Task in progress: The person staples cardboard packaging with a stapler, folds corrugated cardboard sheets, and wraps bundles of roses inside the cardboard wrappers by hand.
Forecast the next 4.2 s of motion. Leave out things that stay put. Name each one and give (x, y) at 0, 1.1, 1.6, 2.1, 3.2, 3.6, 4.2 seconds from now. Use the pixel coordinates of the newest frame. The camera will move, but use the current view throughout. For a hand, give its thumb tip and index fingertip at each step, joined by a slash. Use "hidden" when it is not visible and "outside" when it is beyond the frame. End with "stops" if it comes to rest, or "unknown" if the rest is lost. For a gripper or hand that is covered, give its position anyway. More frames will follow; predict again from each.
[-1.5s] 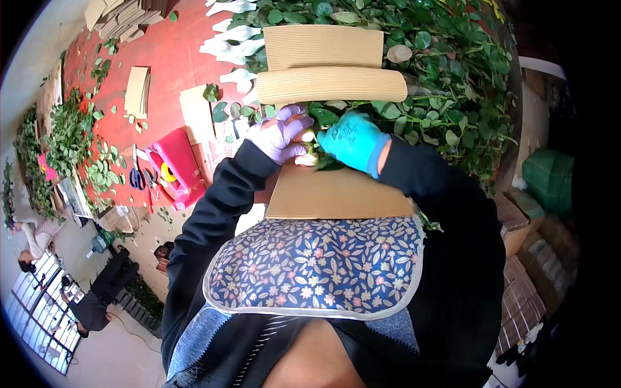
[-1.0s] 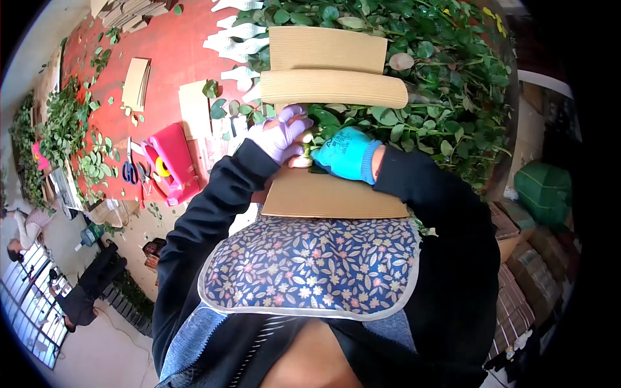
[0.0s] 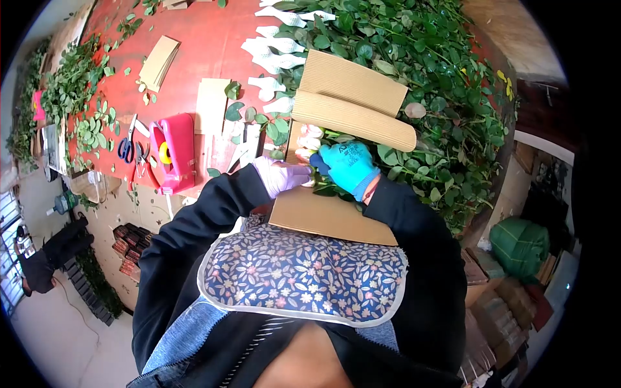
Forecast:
flat corrugated cardboard sheet: (353, 81) (353, 81) (353, 81) (346, 76) (325, 189) (329, 196) (334, 192)
bunch of pale pink roses: (325, 160) (324, 163) (321, 161) (337, 153) hidden hidden hidden
left hand: (295, 187)/(310, 179) (302, 171)/(314, 161) (302, 175)/(314, 156) (299, 165)/(308, 149) (291, 156)/(301, 145) (269, 156)/(281, 142) (277, 179)/(296, 171)
right hand: (316, 160)/(329, 159) (332, 155)/(334, 151) (332, 153)/(322, 133) (397, 88)/(396, 87) (334, 132)/(323, 112) (322, 186)/(316, 155) (313, 170)/(302, 137)

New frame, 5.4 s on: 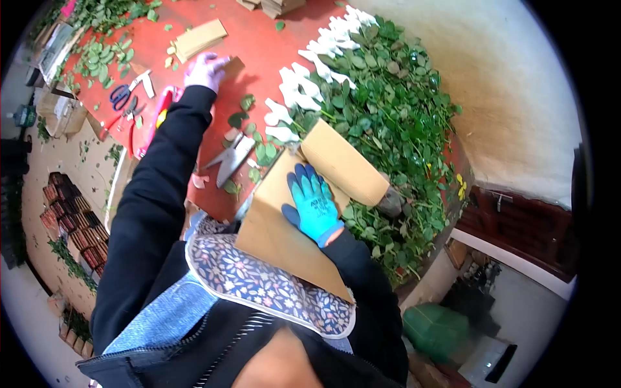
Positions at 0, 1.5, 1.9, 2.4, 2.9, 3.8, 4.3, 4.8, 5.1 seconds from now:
flat corrugated cardboard sheet: (289, 225) (298, 233) (288, 230) (286, 229) (295, 226) (304, 224) (307, 235) (310, 232) (314, 228)
small cardboard rectangle: (225, 72) (210, 58) stops
small cardboard rectangle: hidden (287, 166) (287, 182) (291, 184) (297, 175) (301, 200) (304, 211) stops
bunch of roses in white net sleeves: hidden hidden hidden hidden hidden (379, 110) (377, 89) (381, 82) (382, 77)
left hand: (217, 74)/(223, 59) (273, 203)/(273, 182) (275, 181)/(276, 171) (283, 197)/(300, 169) (280, 187)/(302, 158) (283, 213)/(302, 181) (295, 199)/(294, 192) (291, 201)/(297, 194) (286, 214)/(302, 189)
right hand: (288, 207)/(293, 175) (286, 207)/(293, 176) (291, 208)/(298, 180) (295, 207)/(301, 181) (293, 236)/(297, 207) (397, 123)/(402, 115) (389, 96)/(390, 90) (397, 87)/(394, 80) (394, 86)/(400, 75)

